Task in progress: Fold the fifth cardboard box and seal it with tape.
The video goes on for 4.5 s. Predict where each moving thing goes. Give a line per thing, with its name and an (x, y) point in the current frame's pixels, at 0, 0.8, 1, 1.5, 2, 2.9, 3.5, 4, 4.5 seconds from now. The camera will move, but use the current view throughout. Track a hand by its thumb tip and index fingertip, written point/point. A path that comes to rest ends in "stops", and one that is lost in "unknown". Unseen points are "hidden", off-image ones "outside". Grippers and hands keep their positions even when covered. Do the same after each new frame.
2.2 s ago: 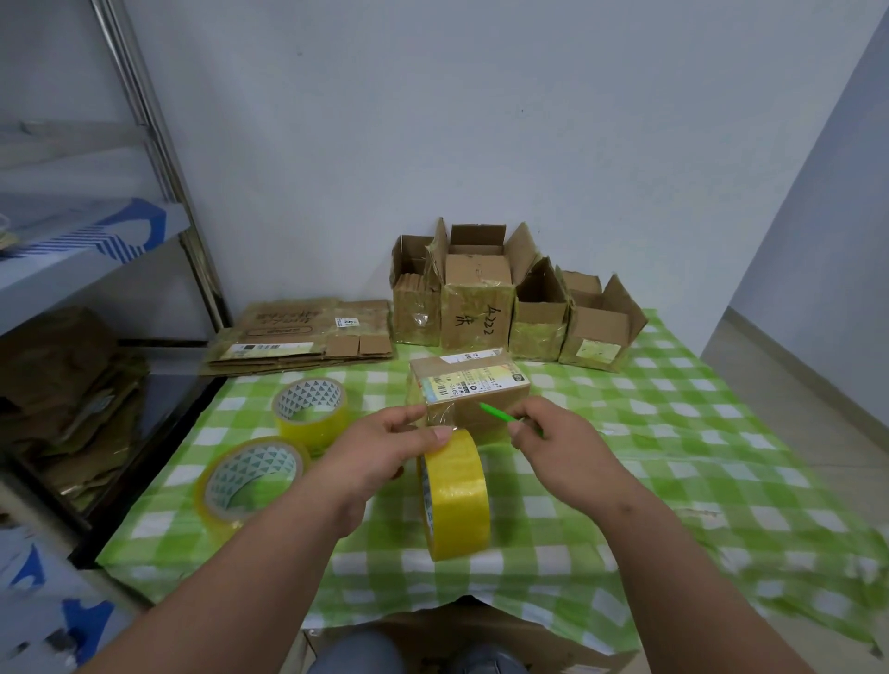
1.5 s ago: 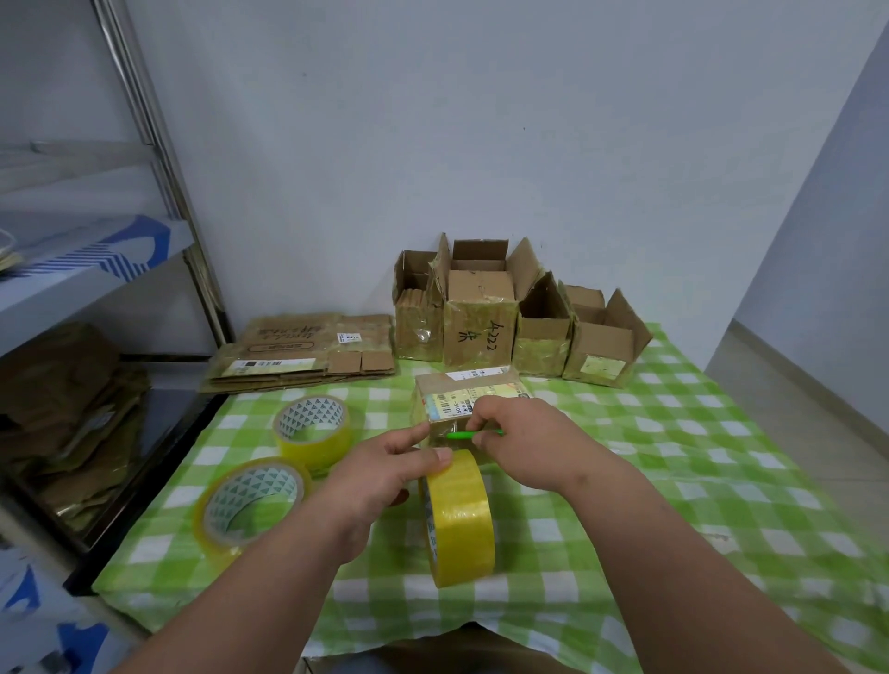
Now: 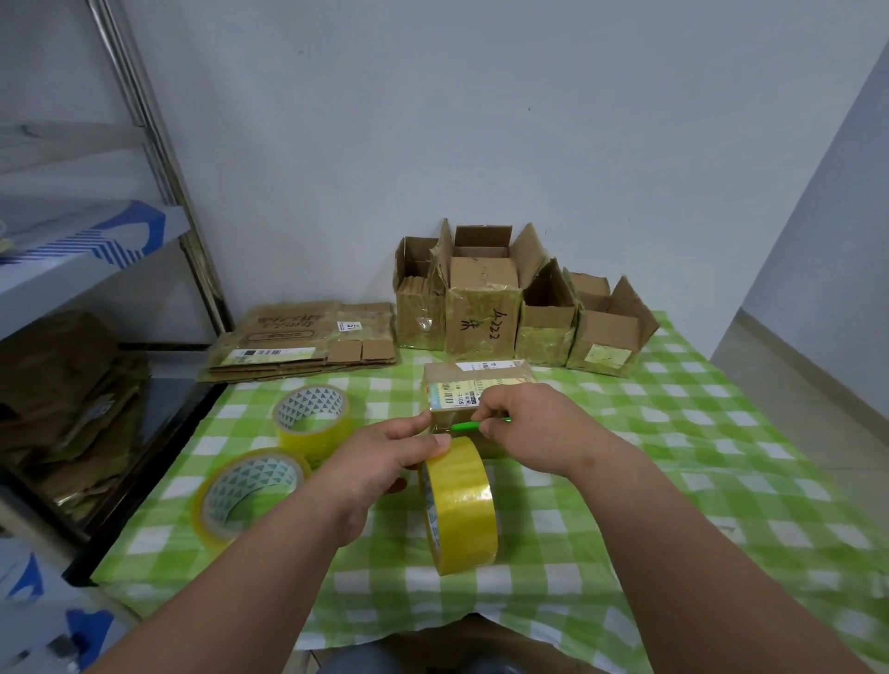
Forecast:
yellow packing tape roll: (458, 506) (458, 507) (456, 506) (458, 510) (458, 509) (453, 526) (461, 525) (473, 534) (489, 501)
green utility knife: (469, 425) (474, 425) (466, 424) (521, 470) hidden hidden hidden hidden hidden
left hand: (453, 443)/(438, 415) (449, 445)/(439, 418) (450, 445)/(439, 416) (453, 455)/(449, 421) (454, 456)/(453, 420) (466, 466)/(457, 411) (436, 426)/(467, 415) (450, 421)/(454, 413) (461, 410)/(455, 379)
right hand: (481, 418)/(475, 427) (489, 416)/(482, 426) (480, 417)/(472, 425) (529, 476)/(511, 460) (449, 427)/(443, 445) (459, 423)/(456, 437) (453, 432)/(450, 443) (464, 443)/(463, 451) (501, 422)/(499, 428)

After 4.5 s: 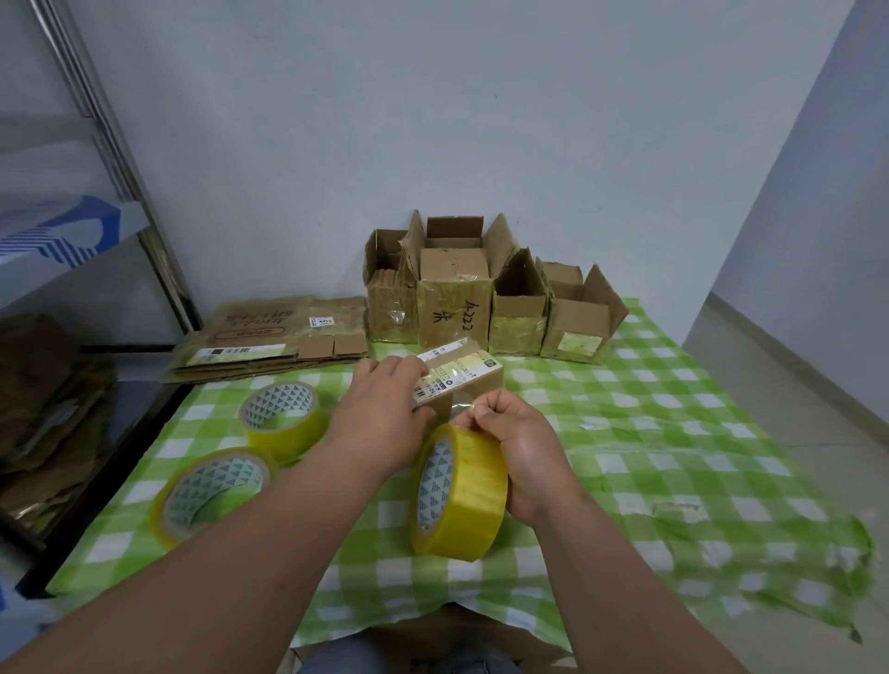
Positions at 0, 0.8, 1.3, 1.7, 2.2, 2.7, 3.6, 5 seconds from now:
yellow packing tape roll: (458, 492) (450, 475) (495, 477) (487, 517) (467, 513) (446, 530) (466, 494) (514, 428)
small cardboard box with yellow and white labels: (447, 379) (394, 399) (412, 417) (401, 428) (385, 470) stops
left hand: (431, 402)/(425, 371) (361, 376)/(344, 347) (369, 383)/(378, 350) (424, 418)/(423, 379) (467, 423)/(445, 415) (423, 413)/(412, 425) (341, 418)/(348, 442) (325, 436)/(318, 452)
right hand: (470, 413)/(467, 419) (461, 406)/(459, 411) (494, 405)/(499, 407) (467, 430)/(468, 434) (445, 416)/(450, 424) (450, 415)/(457, 373) (477, 476)/(488, 480) (485, 381)/(490, 390)

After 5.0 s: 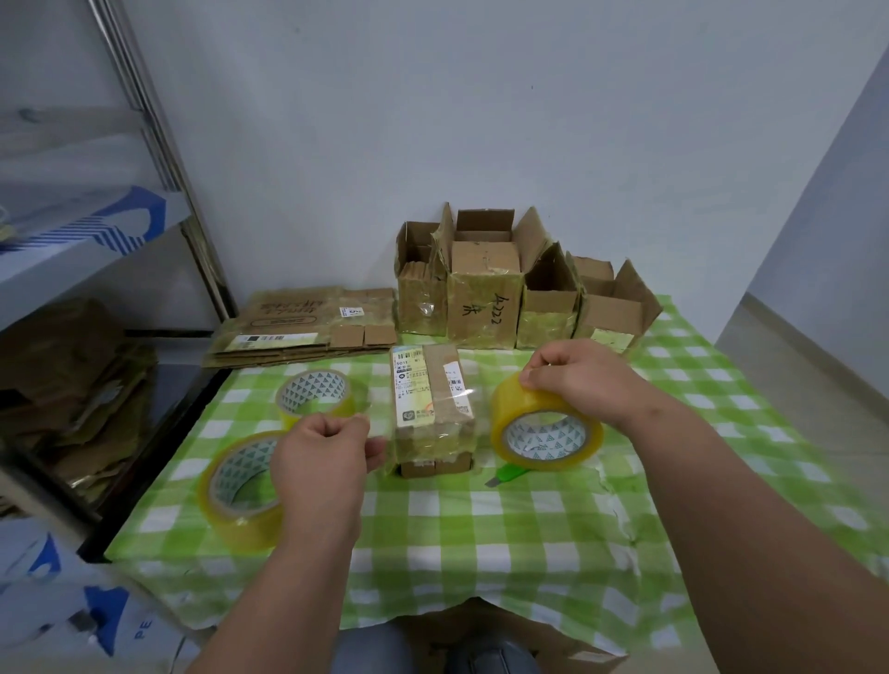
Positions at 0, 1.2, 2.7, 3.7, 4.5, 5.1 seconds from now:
yellow packing tape roll: (546, 422) (533, 438) (496, 422) hidden (507, 430) (449, 462)
small cardboard box with yellow and white labels: (432, 409) (446, 408) (439, 408) (437, 407) (437, 399) (458, 389)
left hand: (359, 423)/(354, 438) (421, 405)/(418, 387) (410, 431)/(414, 407) (419, 425)/(412, 403) (376, 395)/(394, 373) (422, 391)/(412, 357)
right hand: (517, 375)/(521, 384) (504, 384)/(481, 400) (469, 421)/(481, 418) (452, 411)/(482, 416) (501, 416)/(505, 412) (458, 457)/(450, 424)

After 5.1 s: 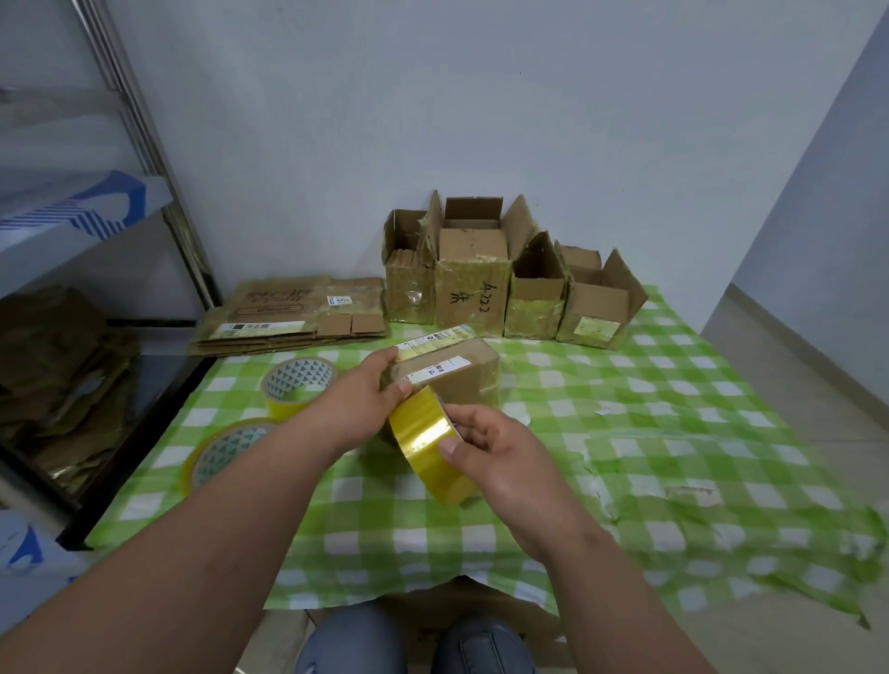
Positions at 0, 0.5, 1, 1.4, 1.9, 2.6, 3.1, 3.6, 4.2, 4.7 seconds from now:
yellow packing tape roll: (435, 446) (437, 457) (426, 482) (417, 485) (429, 482) (425, 487) (426, 486) (421, 488) (437, 477) (438, 478)
small cardboard box with yellow and white labels: (444, 375) (444, 370) (442, 367) (439, 357) stops
green utility knife: (481, 454) (481, 454) (481, 454) (481, 454) (481, 454) (481, 454) (456, 414) (434, 380) (418, 376) (414, 383)
left hand: (408, 377)/(398, 343) (407, 377)/(398, 340) (403, 357)/(387, 321) (410, 385)/(400, 412) (408, 398)/(408, 414) (419, 410)/(418, 418) (418, 410)/(405, 424) (414, 409)/(403, 424) (409, 412)/(408, 422) (408, 414)/(410, 424)
right hand: (443, 441)/(435, 409) (443, 432)/(444, 395) (455, 445)/(455, 409) (436, 450)/(441, 407) (470, 448)/(460, 420) (475, 440)/(469, 427) (502, 426)/(495, 428) (453, 381)/(436, 376) (431, 372)/(421, 374) (430, 388)/(422, 392)

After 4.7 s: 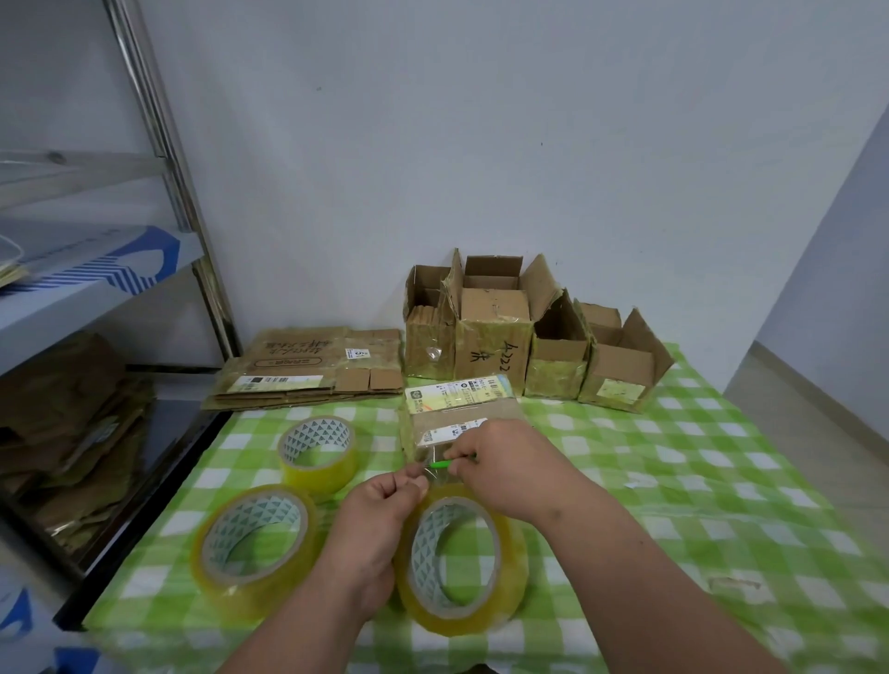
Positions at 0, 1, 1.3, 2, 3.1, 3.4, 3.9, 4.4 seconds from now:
yellow packing tape roll: (461, 560) (452, 571) (450, 575) (442, 565) (415, 555) (424, 511) (424, 555) (436, 557)
green utility knife: (443, 464) hidden hidden (508, 497) stops
left hand: (430, 485)/(432, 498) (426, 486)/(435, 485) (430, 488)/(436, 487) (429, 472)/(429, 485) (418, 465)/(423, 480) (381, 445)/(387, 456) (358, 472)/(378, 425) (436, 432)/(426, 401)
right hand: (453, 459)/(444, 462) (470, 474)/(467, 496) (440, 491)/(441, 493) (446, 475)/(451, 476) (419, 483)/(452, 435) (391, 552)/(438, 460) (404, 567)/(405, 532) (472, 428)/(489, 395)

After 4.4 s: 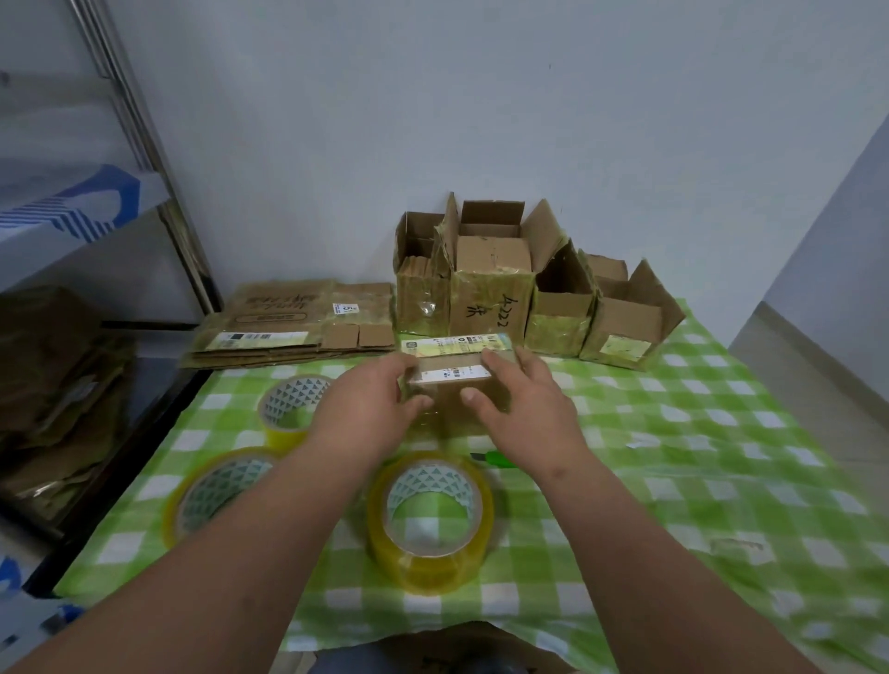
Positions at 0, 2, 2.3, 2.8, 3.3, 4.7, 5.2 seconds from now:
small cardboard box with yellow and white labels: (457, 382) (460, 379) (458, 383) (456, 384) (466, 383) (672, 358) (794, 376)
left hand: (429, 392)/(418, 359) (418, 348)/(419, 353) (413, 361)/(401, 339) (410, 344)/(407, 350) (417, 348)/(404, 318) (643, 358)/(583, 327) (732, 392)/(701, 355)
right hand: (468, 387)/(486, 352) (491, 361)/(516, 333) (486, 370)/(517, 337) (495, 356)/(517, 334) (508, 376)/(521, 339) (681, 399)/(695, 364) (787, 405)/(818, 394)

